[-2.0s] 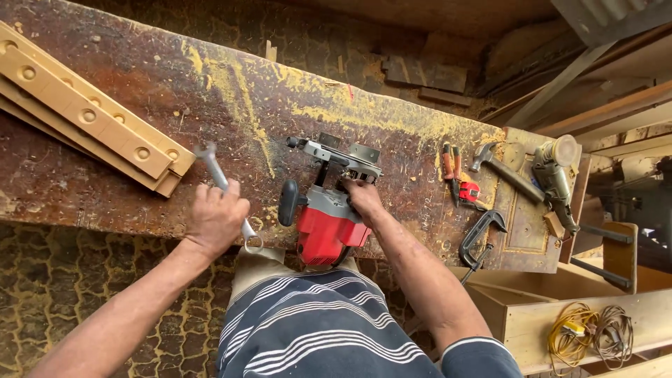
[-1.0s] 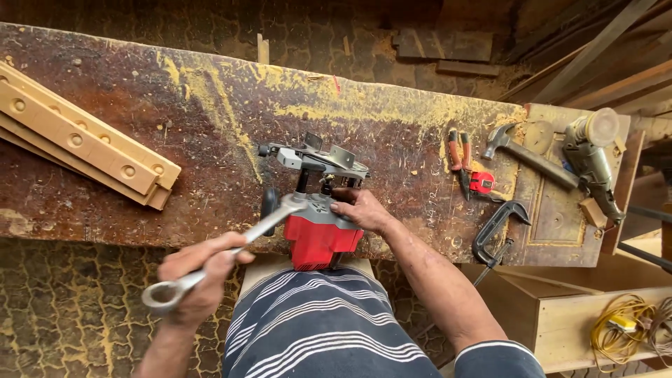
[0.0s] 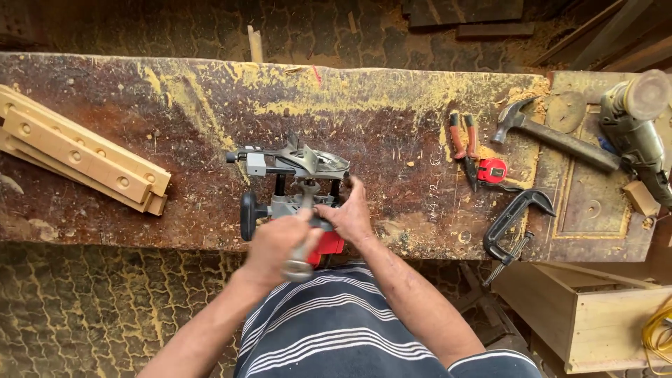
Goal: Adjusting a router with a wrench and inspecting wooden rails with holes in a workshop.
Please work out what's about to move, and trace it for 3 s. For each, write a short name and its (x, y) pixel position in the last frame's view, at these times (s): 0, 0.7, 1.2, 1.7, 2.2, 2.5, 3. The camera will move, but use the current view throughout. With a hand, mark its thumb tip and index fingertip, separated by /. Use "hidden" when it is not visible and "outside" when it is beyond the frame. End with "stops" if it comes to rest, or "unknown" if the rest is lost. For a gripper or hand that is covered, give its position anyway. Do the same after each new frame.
silver combination wrench: (303, 226) (267, 268) (204, 204) (217, 169) stops
red and grey plunge router: (299, 210) (302, 215) (306, 209) (294, 204) (295, 207) (295, 201) (291, 198)
left hand: (318, 233)/(307, 234) (279, 257)/(284, 252) (180, 207)/(184, 204) (278, 221)/(278, 223) (309, 181)/(313, 186) (309, 181)/(317, 178) (312, 194)/(304, 198)
right hand: (314, 209)/(353, 176) (311, 218)/(337, 184) (327, 197)/(346, 170) (323, 165)/(327, 165) (323, 180)/(318, 175) (322, 176)/(318, 172) (320, 169)/(316, 165)

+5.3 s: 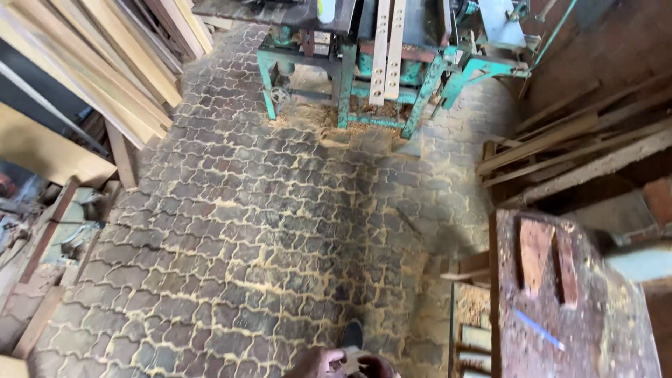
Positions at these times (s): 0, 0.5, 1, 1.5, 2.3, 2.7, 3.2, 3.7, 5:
router bit with shiny cutter head: (352, 362) (326, 242) (318, 154) (288, 137) (270, 162) (270, 127) (270, 127) hidden hidden
small dark router bit: hidden hidden hidden hidden hidden (304, 127) (356, 120) (314, 177) outside
left hand: (343, 374)/(343, 364) (325, 243)/(329, 238) (319, 155)/(316, 157) (290, 137)/(289, 140) (270, 166)/(265, 164) (272, 132)/(268, 129) (352, 113)/(349, 107) (309, 176)/(313, 174) outside
right hand: (357, 358)/(362, 347) (329, 246)/(327, 243) (320, 150)/(318, 154) (311, 128)/(311, 128) (294, 169)/(296, 169) (308, 124)/(306, 128) (358, 128)/(358, 129) (311, 180)/(316, 184) outside

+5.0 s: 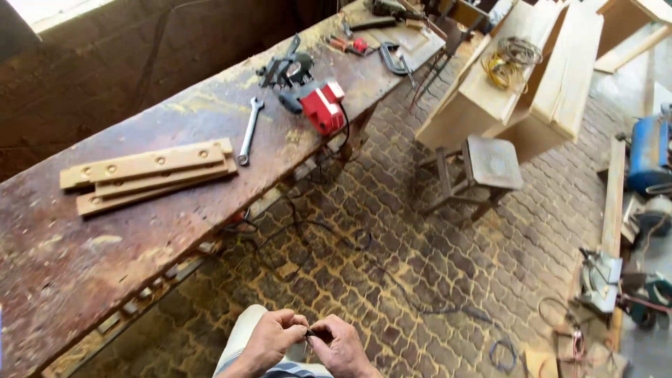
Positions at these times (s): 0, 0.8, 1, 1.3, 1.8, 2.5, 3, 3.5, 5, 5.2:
red and grey plunge router: (310, 94) (310, 94) (308, 90) (303, 78) (301, 62) (299, 56) (300, 56) (302, 56) (305, 94) (305, 97)
small dark router bit: (311, 333) (345, 123) (341, 78) (298, 54) hidden hidden hidden hidden hidden hidden
left hand: (302, 327)/(300, 332) (295, 127)/(286, 133) (284, 103)/(268, 110) (275, 89)/(269, 104) (274, 73)/(268, 89) (277, 65)/(270, 81) (278, 65)/(272, 81) (279, 66)/(273, 81) (315, 74)/(273, 83) (314, 76)/(274, 85)
right hand: (309, 338)/(312, 331) (347, 119)/(342, 116) (339, 70)/(335, 70) (299, 50)/(298, 55) (296, 64)/(296, 67) (297, 62)/(294, 63) (299, 63)/(296, 65) (309, 74)/(305, 65) (302, 79)/(298, 94) (302, 83)/(298, 95)

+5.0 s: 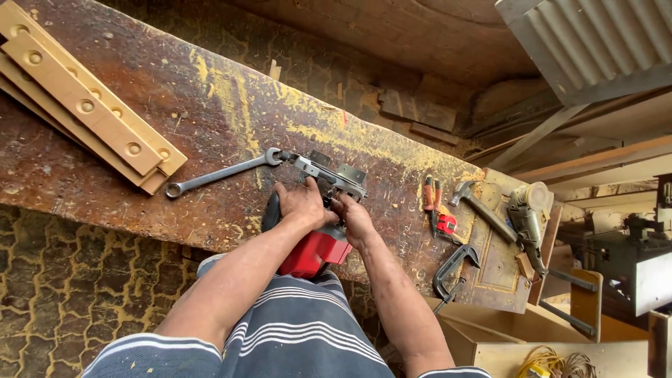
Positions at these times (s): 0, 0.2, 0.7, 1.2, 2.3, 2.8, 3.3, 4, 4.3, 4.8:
silver combination wrench: (224, 172) (224, 172) (224, 172) (224, 172) (224, 172) (224, 172) (224, 185) (209, 223) (178, 245) (292, 252)
red and grey plunge router: (318, 218) (315, 221) (317, 222) (317, 225) (318, 227) (309, 233) (306, 223) (301, 234) stops
left hand: (336, 222)/(303, 181) (333, 222)/(302, 184) (336, 221)/(305, 185) (333, 220)/(305, 186) (316, 217)/(303, 184) (284, 211)/(275, 203) (202, 203)/(204, 202) (236, 235)/(234, 225) (222, 236)/(225, 224) (339, 253)/(321, 258)
right hand: (342, 194)/(331, 195) (339, 196)/(329, 196) (337, 200)/(330, 194) (333, 204)/(329, 193) (320, 210)/(324, 213) (322, 218)/(329, 216) (327, 242)/(344, 231) (318, 236)/(325, 227) (316, 238)/(322, 231) (314, 237)/(322, 234)

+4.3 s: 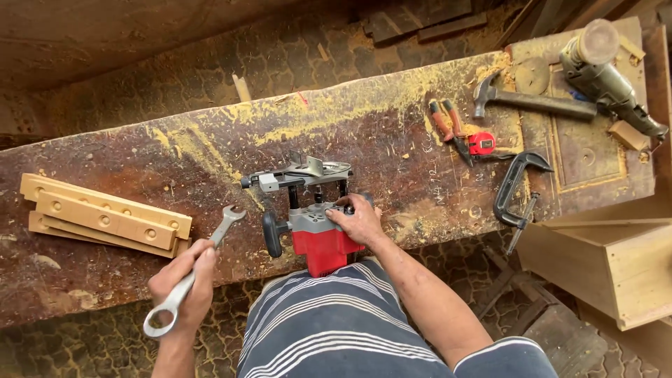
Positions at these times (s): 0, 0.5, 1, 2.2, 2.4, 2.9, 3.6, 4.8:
silver combination wrench: (200, 265) (302, 237) (301, 226) (343, 198) (355, 191) (377, 197) (367, 190) (341, 210)
left hand: (211, 248)/(211, 237) (321, 226)/(308, 236) (315, 220)/(313, 220) (347, 195)/(335, 200) (372, 193)/(356, 195) (387, 200)/(379, 201) (381, 194)/(373, 194) (391, 251)/(377, 253)
right hand: (328, 215)/(340, 205) (326, 214)/(339, 208) (325, 213)/(339, 205) (322, 214)/(334, 200) (320, 217)/(332, 199) (321, 213)/(330, 192) (320, 216)/(330, 194) (331, 216)/(342, 206)

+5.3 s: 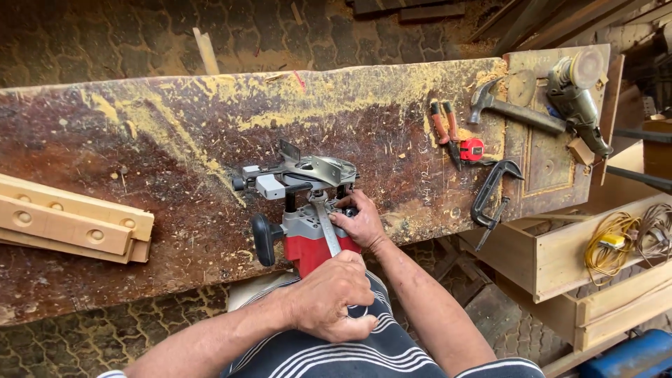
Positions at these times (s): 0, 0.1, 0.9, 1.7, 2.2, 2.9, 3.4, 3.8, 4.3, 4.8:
silver combination wrench: (334, 248) (333, 244) (301, 243) (383, 257) (449, 206) hidden hidden hidden hidden hidden
red and grey plunge router: (312, 220) (312, 220) (320, 220) (307, 196) stops
short wooden rail with holes: (42, 224) (42, 224) (42, 224) (42, 224) (42, 224) (42, 224) (62, 196) (92, 168) (95, 182) (95, 182)
long wooden rail with holes: (50, 202) (50, 202) (50, 202) (50, 202) (50, 202) (50, 202) (49, 183) (71, 158) (67, 186) (67, 186)
short wooden rail with holes: (44, 244) (44, 244) (44, 244) (44, 244) (44, 244) (44, 244) (78, 209) (108, 174) (107, 184) (107, 184)
long wooden rail with holes: (102, 346) (102, 346) (102, 346) (102, 346) (102, 346) (102, 346) (102, 346) (102, 346) outside outside
left hand: (369, 323)/(346, 311) (363, 323)/(340, 310) (290, 328)/(290, 310) (376, 225)/(371, 228) (428, 212)/(417, 214) (263, 310)/(263, 307) (225, 337)/(228, 342) (238, 325)/(242, 324) (228, 326)/(238, 326) (262, 321)/(269, 322)
right hand: (332, 219)/(340, 208) (331, 218)/(340, 207) (340, 220)/(348, 206) (408, 205)/(412, 193) unknown

